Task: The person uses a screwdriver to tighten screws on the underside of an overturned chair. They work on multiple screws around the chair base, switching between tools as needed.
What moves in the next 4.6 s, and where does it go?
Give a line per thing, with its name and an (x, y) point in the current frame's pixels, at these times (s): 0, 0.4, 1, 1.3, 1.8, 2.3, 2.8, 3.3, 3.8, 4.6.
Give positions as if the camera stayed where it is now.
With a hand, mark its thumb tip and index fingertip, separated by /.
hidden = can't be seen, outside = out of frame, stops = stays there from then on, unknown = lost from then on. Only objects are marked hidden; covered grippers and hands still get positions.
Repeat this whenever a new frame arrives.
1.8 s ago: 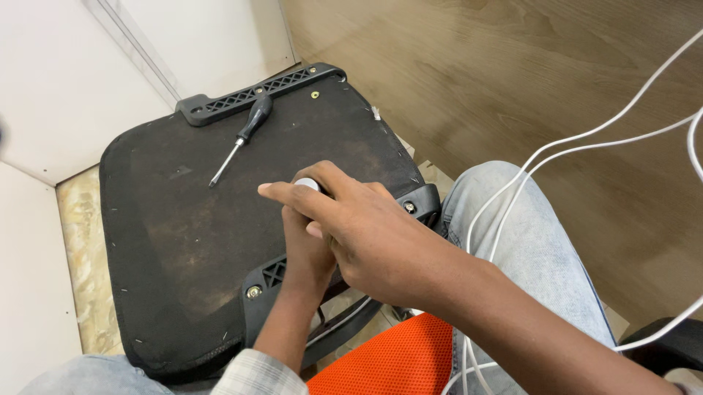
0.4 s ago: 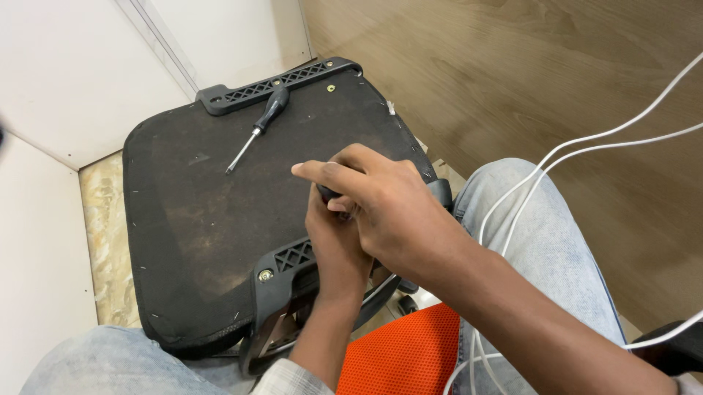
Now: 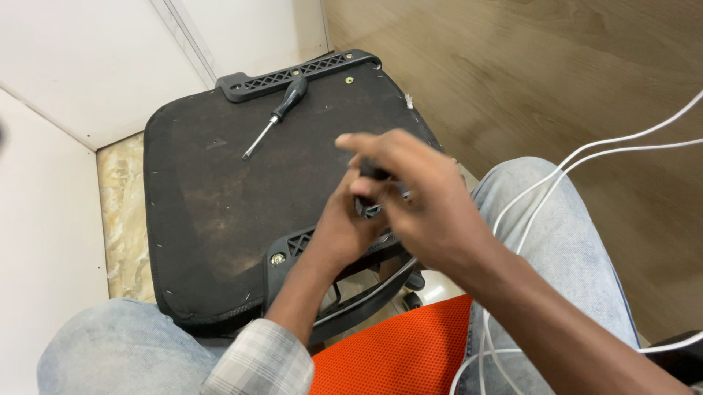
red and black screwdriver: (370, 176) (489, 145) (479, 150) (471, 148) (443, 152) (448, 160) (444, 147) (441, 143) (440, 158) (442, 149)
left hand: (397, 214)/(388, 178) (415, 212)/(411, 197) (434, 204)/(428, 200) (432, 205)/(423, 199) (435, 203)/(425, 198) (435, 202)/(421, 193) (432, 203)/(426, 198) stops
right hand: (360, 182)/(335, 142) (505, 120)/(514, 77) (491, 132)/(494, 87) (483, 134)/(483, 88) (440, 133)/(430, 61) (448, 149)/(441, 98) (435, 158)/(431, 89) (429, 156)/(410, 104) (434, 142)/(411, 81) (425, 164)/(425, 100)

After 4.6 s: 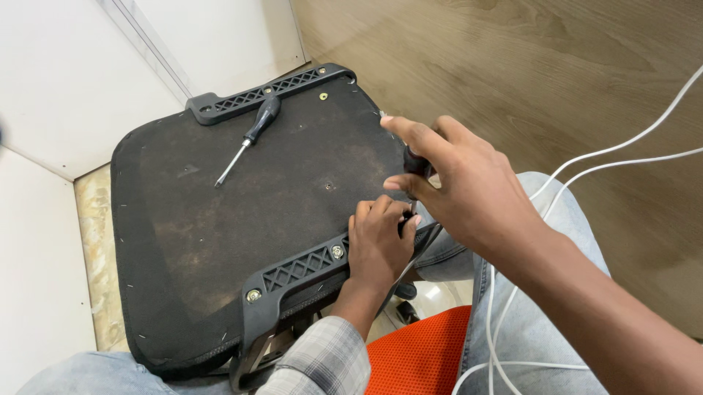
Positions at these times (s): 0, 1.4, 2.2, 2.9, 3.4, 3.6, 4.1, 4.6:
red and black screwdriver: (415, 168) (421, 180) (430, 179) (401, 173) (402, 174) (407, 175) (405, 180) (422, 179)
left hand: (417, 220)/(409, 212) (416, 223)/(407, 216) (416, 222)/(409, 214) (414, 224)/(408, 214) (415, 225)/(410, 214) (416, 226)/(410, 216) (422, 194)/(415, 179) (436, 190)/(434, 169)
right hand: (400, 185)/(395, 121) (407, 174)/(394, 97) (416, 171)/(430, 131) (400, 186)/(380, 138) (396, 194)/(375, 130) (395, 191)/(387, 127) (416, 201)/(369, 150) (450, 176)/(402, 160)

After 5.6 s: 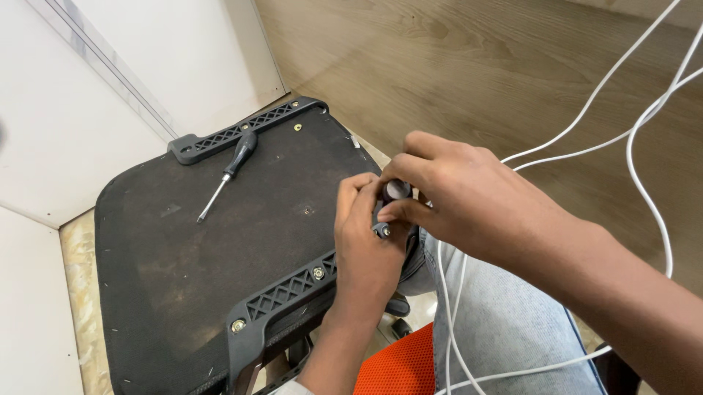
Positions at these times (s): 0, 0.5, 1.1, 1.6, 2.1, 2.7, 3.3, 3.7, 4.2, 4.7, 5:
red and black screwdriver: (394, 194) (387, 198) (397, 196) (410, 189) (413, 186) (390, 177) (374, 174) (383, 180) (376, 182) (381, 179) (380, 189)
left hand: (402, 210)/(391, 178) (398, 206)/(380, 176) (414, 215)/(390, 170) (405, 220)/(391, 193) (392, 227)/(384, 224) (394, 230)/(385, 224) (393, 229)/(387, 227) (394, 232)/(383, 231) (393, 230)/(382, 225) stops
right hand: (397, 219)/(400, 186) (385, 221)/(364, 182) (402, 208)/(390, 180) (409, 176)/(419, 157) (420, 172)/(418, 140) (373, 185)/(366, 128) (373, 184)/(355, 131) (373, 187)/(357, 137) (374, 196)/(349, 146) (360, 193)/(354, 119) (373, 185)/(347, 130)

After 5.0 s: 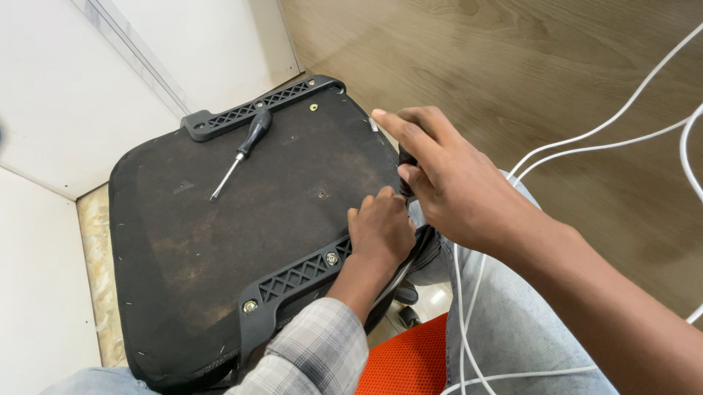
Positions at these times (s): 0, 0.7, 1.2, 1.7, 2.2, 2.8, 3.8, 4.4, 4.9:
red and black screwdriver: (406, 176) (411, 170) (404, 163) (406, 167) (401, 172) (407, 165) (418, 175) (410, 175) (422, 167)
right hand: (400, 171)/(376, 111) (411, 169)/(396, 95) (394, 179)/(384, 107) (401, 182)/(381, 128) (401, 169)/(379, 107) (394, 175)/(380, 109) (408, 176)/(398, 115) (411, 188)/(389, 129) (411, 185)/(420, 107)

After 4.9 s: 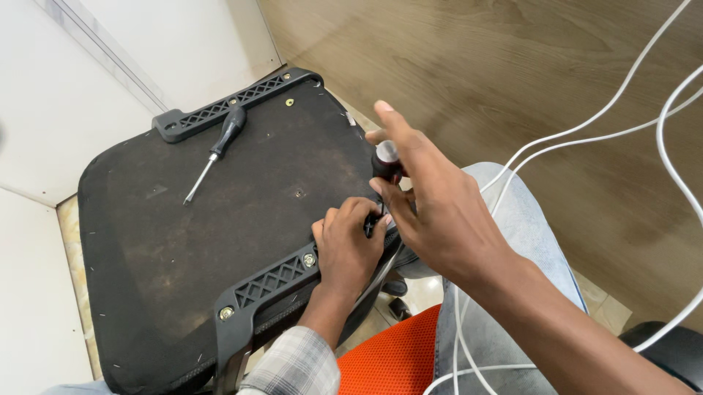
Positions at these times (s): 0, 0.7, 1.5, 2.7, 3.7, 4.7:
red and black screwdriver: (386, 171) (354, 203) (387, 188) (378, 200) (358, 209) (363, 207)
left hand: (388, 223)/(379, 215) (393, 248)/(387, 241) (388, 244)/(382, 231) (391, 250)/(382, 239) (388, 259)/(380, 242) (390, 259)/(380, 245)
right hand: (377, 189)/(379, 110) (366, 230)/(324, 190) (377, 201)/(356, 135) (382, 221)/(350, 160) (358, 228)/(322, 167) (358, 225)/(328, 168)

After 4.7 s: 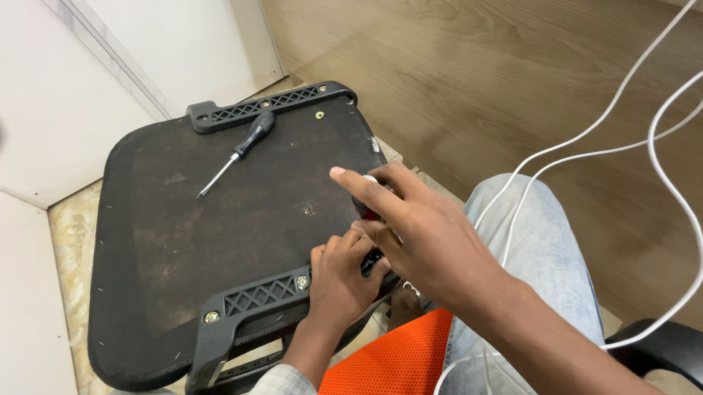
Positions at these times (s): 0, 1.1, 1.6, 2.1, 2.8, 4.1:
red and black screwdriver: (369, 211) (357, 228) (371, 228) (381, 227) (377, 231) (315, 247)
left hand: (390, 265)/(381, 252) (380, 265)/(381, 242) (395, 278)/(382, 244) (395, 275)/(380, 241) (389, 255)/(382, 246) (228, 203)/(211, 185)
right hand: (363, 228)/(339, 173) (363, 244)/(329, 187) (374, 243)/(344, 191) (395, 229)/(377, 157) (391, 226)/(371, 161) (351, 234)/(349, 222)

